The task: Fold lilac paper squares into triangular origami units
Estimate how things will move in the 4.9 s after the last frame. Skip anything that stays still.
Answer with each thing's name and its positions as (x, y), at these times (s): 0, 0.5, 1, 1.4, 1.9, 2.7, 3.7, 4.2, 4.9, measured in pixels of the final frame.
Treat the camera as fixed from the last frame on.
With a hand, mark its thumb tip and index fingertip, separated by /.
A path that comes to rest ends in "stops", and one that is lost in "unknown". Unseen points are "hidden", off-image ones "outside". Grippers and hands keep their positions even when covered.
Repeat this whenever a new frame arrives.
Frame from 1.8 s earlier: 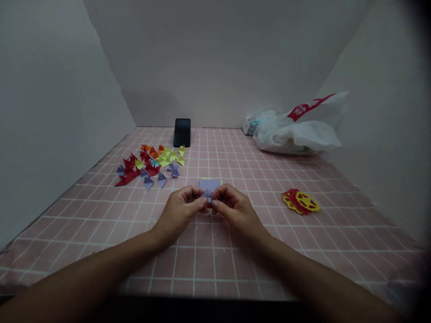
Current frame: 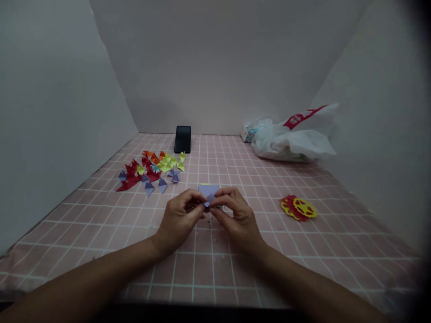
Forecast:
right hand: (212, 207)/(209, 209) (213, 204)/(214, 205) (215, 203)/(216, 204) (213, 204)/(217, 206) (213, 204)/(215, 205) (214, 202)/(218, 207) (212, 203)/(215, 208) (212, 204)/(212, 209) (209, 206)/(213, 211)

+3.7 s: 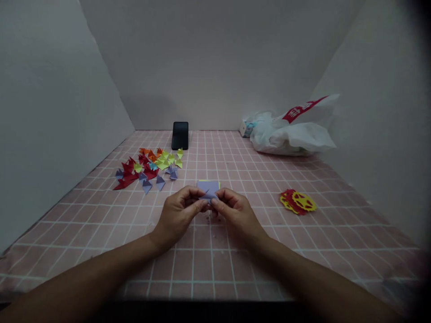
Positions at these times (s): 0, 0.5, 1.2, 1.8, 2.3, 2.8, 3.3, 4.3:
small folded lilac paper: (209, 196) (208, 195) (207, 196) (208, 199) stops
left hand: (207, 201)/(205, 197) (207, 201)/(201, 193) (206, 201)/(201, 193) (205, 198)/(196, 193) (208, 204)/(206, 195) (210, 204)/(204, 206) (208, 201)/(205, 204) (207, 197)/(203, 201)

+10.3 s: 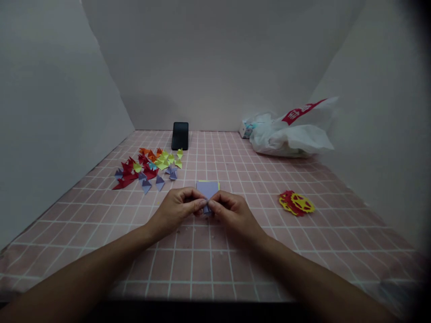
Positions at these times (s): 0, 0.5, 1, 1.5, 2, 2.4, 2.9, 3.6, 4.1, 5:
left hand: (206, 202)/(206, 206) (207, 203)/(206, 206) (205, 201)/(202, 205) (205, 200)/(202, 205) (206, 199)/(204, 203) (208, 200)/(203, 206) (208, 200)/(204, 204) (209, 203)/(202, 206) (210, 206)/(202, 208) (210, 213)/(201, 215)

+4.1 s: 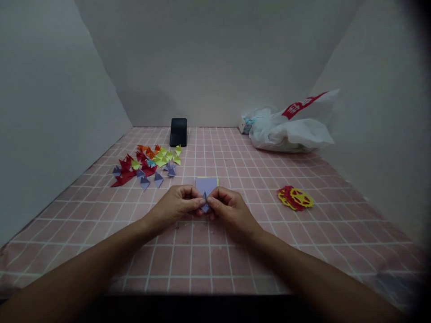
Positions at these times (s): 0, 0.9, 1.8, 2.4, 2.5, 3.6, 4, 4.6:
left hand: (208, 202)/(200, 204) (208, 209)/(199, 211) (208, 201)/(201, 203) (206, 195)/(200, 201) (206, 196)/(200, 201) (203, 198)/(199, 205) (203, 193)/(199, 199) (205, 198)/(200, 201)

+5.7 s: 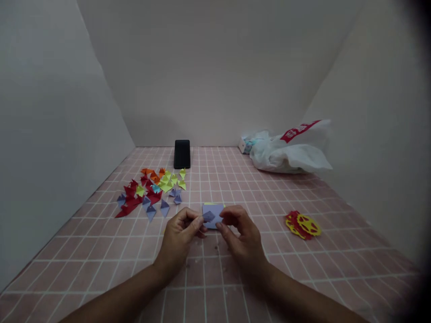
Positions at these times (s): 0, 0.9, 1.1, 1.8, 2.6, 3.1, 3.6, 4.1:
small folded lilac paper: (209, 216) (215, 225) (216, 227) stops
left hand: (207, 218)/(204, 223) (213, 228)/(209, 231) (214, 232)/(211, 236) (213, 235)/(213, 242) (214, 230)/(211, 226) (214, 231)/(211, 228) (214, 224)/(211, 225) (211, 222)/(211, 225)
right hand: (220, 225)/(221, 218) (219, 228)/(222, 232) (220, 228)/(223, 234) (220, 231)/(224, 235) (217, 231)/(220, 226) (217, 233)/(219, 229) (217, 232)/(220, 228) (214, 232)/(216, 230)

